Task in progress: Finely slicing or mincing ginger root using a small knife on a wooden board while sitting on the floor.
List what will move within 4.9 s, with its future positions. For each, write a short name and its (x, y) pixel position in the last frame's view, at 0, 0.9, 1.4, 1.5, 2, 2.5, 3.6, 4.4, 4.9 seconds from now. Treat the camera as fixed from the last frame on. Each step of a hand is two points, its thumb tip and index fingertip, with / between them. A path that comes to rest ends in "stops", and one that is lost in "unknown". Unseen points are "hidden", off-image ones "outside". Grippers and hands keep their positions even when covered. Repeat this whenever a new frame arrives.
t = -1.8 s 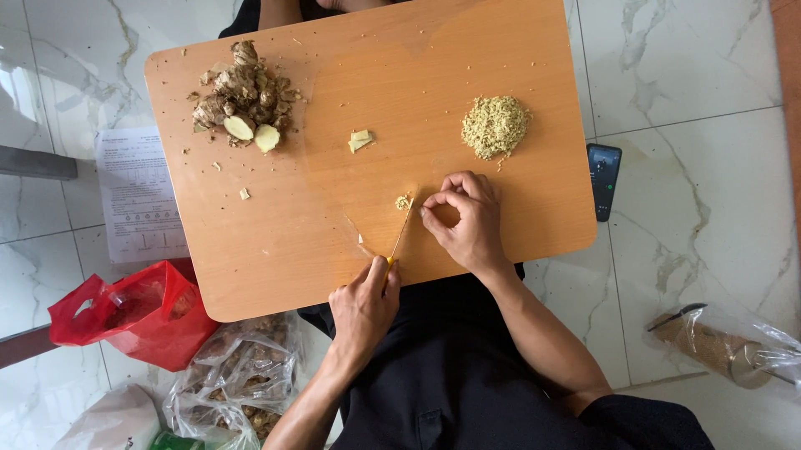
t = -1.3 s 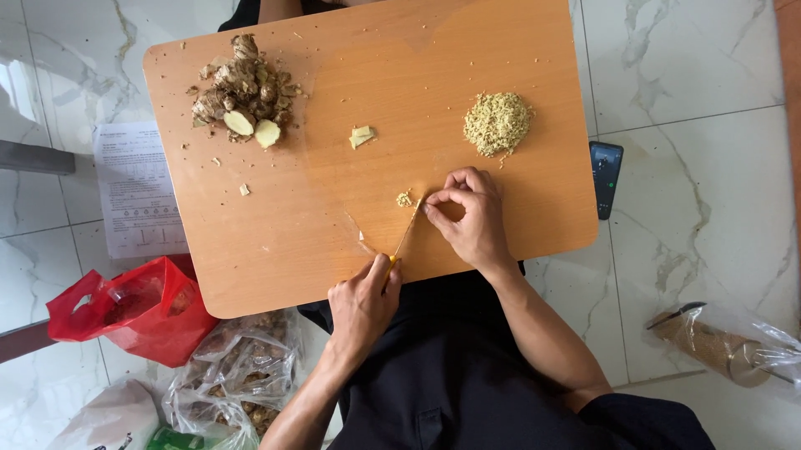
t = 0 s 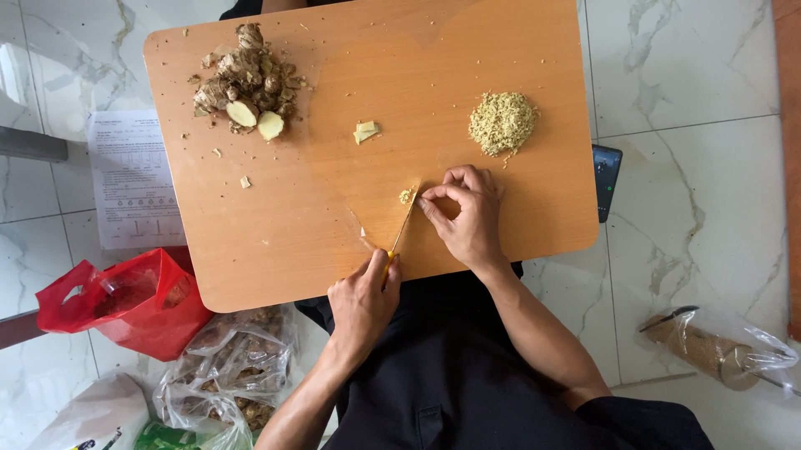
small yellow-handled knife: (400, 233) (400, 234) (401, 236) (398, 233) (406, 240) (386, 239) (389, 234) (410, 236) (419, 224)
thin ginger slice: (365, 127) (365, 127) (365, 127) (365, 127) (365, 127) (365, 127) (431, 200) stops
small heap of minced ginger: (405, 196) (405, 196) (405, 196) (406, 198) (401, 199) (389, 202) (404, 195) stops
right hand: (420, 200)/(427, 201) (420, 199)/(427, 200) (422, 200)/(432, 200) (421, 196)/(432, 200) (445, 187)/(434, 190) (399, 191)/(400, 200) (430, 209)/(422, 206) (437, 201)/(438, 201) (437, 200)/(437, 200)

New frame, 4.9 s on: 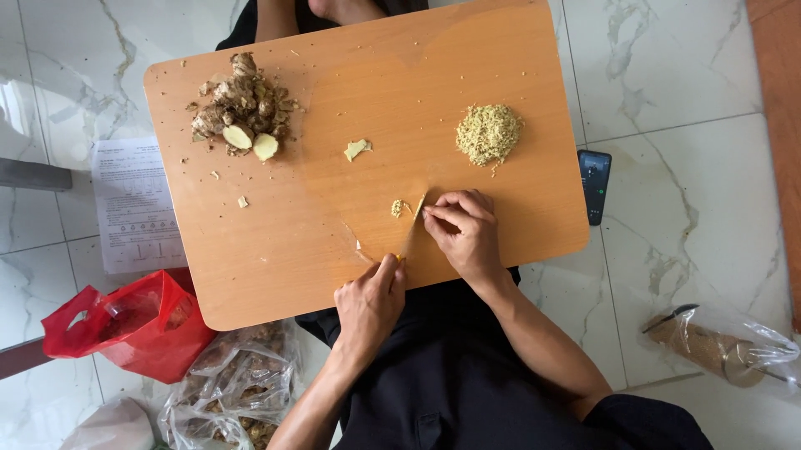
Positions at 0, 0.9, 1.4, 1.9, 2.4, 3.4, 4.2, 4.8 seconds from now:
small yellow-handled knife: (409, 235) (410, 235) (415, 228) (416, 226) (404, 249) (409, 250) (405, 254) (416, 226)
left hand: (401, 263)/(394, 274) (401, 263)/(393, 273) (408, 254)/(397, 266) (410, 252)/(399, 264) (401, 275)/(388, 288) (403, 277)/(393, 291) (400, 284)/(388, 293) (413, 250)/(400, 263)

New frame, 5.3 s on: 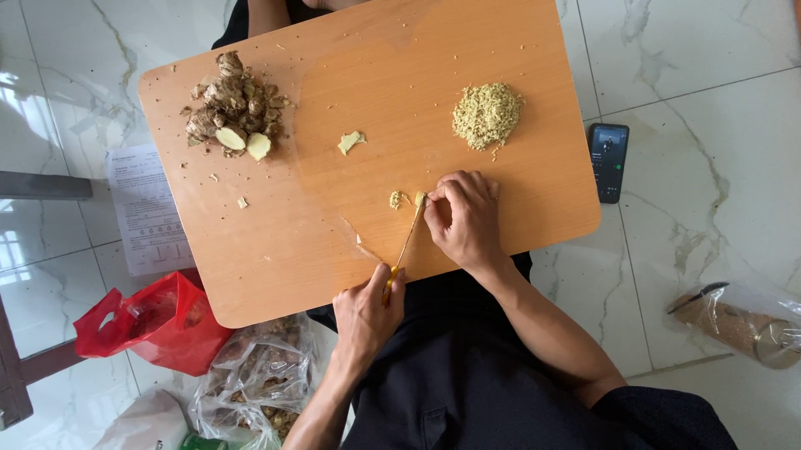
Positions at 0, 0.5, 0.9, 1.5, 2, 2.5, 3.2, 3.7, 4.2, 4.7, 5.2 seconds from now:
small yellow-handled knife: (405, 244) (411, 230) (395, 240) (390, 240) (398, 240) (399, 242) (401, 240) (406, 227) (403, 240) (404, 236) (407, 228)
left hand: (400, 272)/(389, 287) (410, 257)/(397, 268) (390, 272)/(378, 288) (386, 270)/(377, 284) (395, 267)/(386, 276) (395, 270)/(385, 280) (396, 269)/(384, 279) (402, 254)/(392, 261) (400, 266)/(387, 277) (400, 264)/(388, 271) (403, 256)/(392, 263)
right hand: (430, 200)/(433, 203) (428, 200)/(432, 203) (428, 196)/(430, 200) (413, 205)/(421, 205) (419, 204)/(420, 201) (421, 203)/(420, 201) stops

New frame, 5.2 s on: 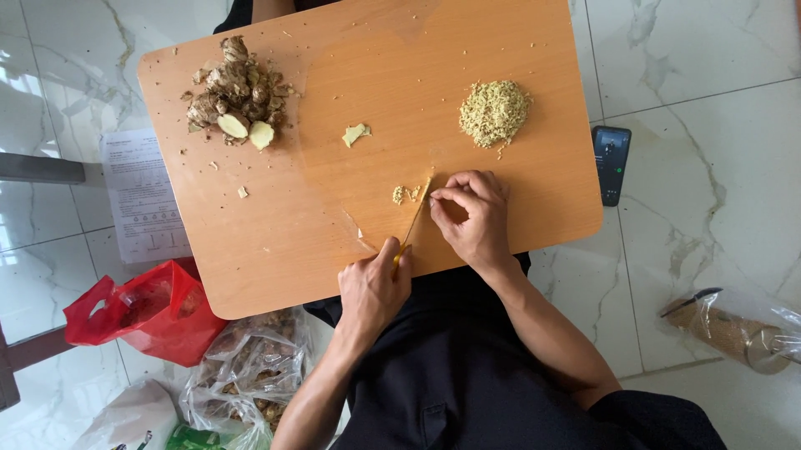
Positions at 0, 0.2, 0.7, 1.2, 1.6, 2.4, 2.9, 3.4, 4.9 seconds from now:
small yellow-handled knife: (412, 225) (409, 231) (414, 228) (410, 236) (379, 235) (384, 234) (406, 232) (413, 228) (409, 236)
long ginger slice: (355, 134) (355, 134) (355, 134) (355, 134) (355, 134) (429, 198) stops
left hand: (407, 253)/(396, 260) (404, 261)/(391, 269) (408, 257)/(396, 264) (407, 264)/(391, 274) (378, 260)/(365, 273) (383, 261)/(371, 272) (402, 256)/(391, 269) (406, 254)/(394, 265) (405, 262)/(392, 276)
right hand: (432, 199)/(434, 198) (436, 198)/(436, 198) (433, 200)/(435, 199) (448, 190)/(434, 177) (360, 151)/(357, 139) (437, 192)/(428, 196) (430, 199)/(433, 190) (438, 193)/(436, 194) (434, 196)/(436, 200)

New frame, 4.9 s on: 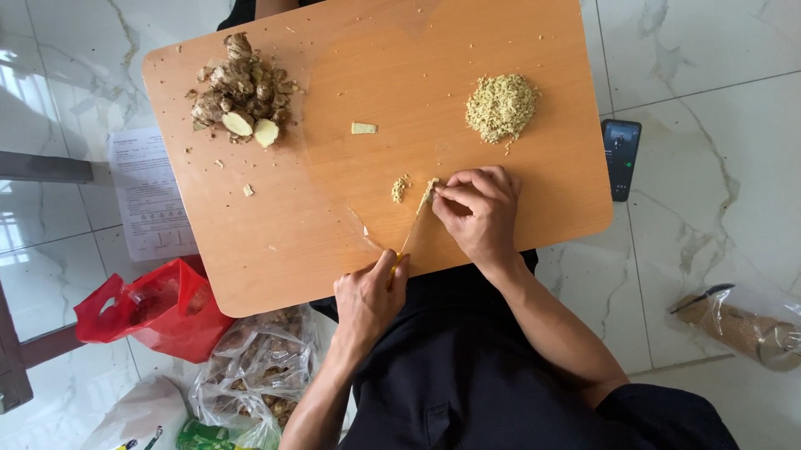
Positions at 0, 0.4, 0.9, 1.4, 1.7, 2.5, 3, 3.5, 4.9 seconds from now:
small yellow-handled knife: (411, 233) (417, 223) (420, 216) (411, 230) (413, 230) (417, 215) (416, 227) (419, 218) (425, 214)
left hand: (406, 259)/(393, 273) (411, 252)/(397, 263) (413, 243)/(400, 255) (405, 261)/(392, 273) (407, 262)/(394, 273) (410, 243)/(399, 253) (406, 261)/(397, 269) (410, 250)/(403, 258) (420, 242)/(409, 255)

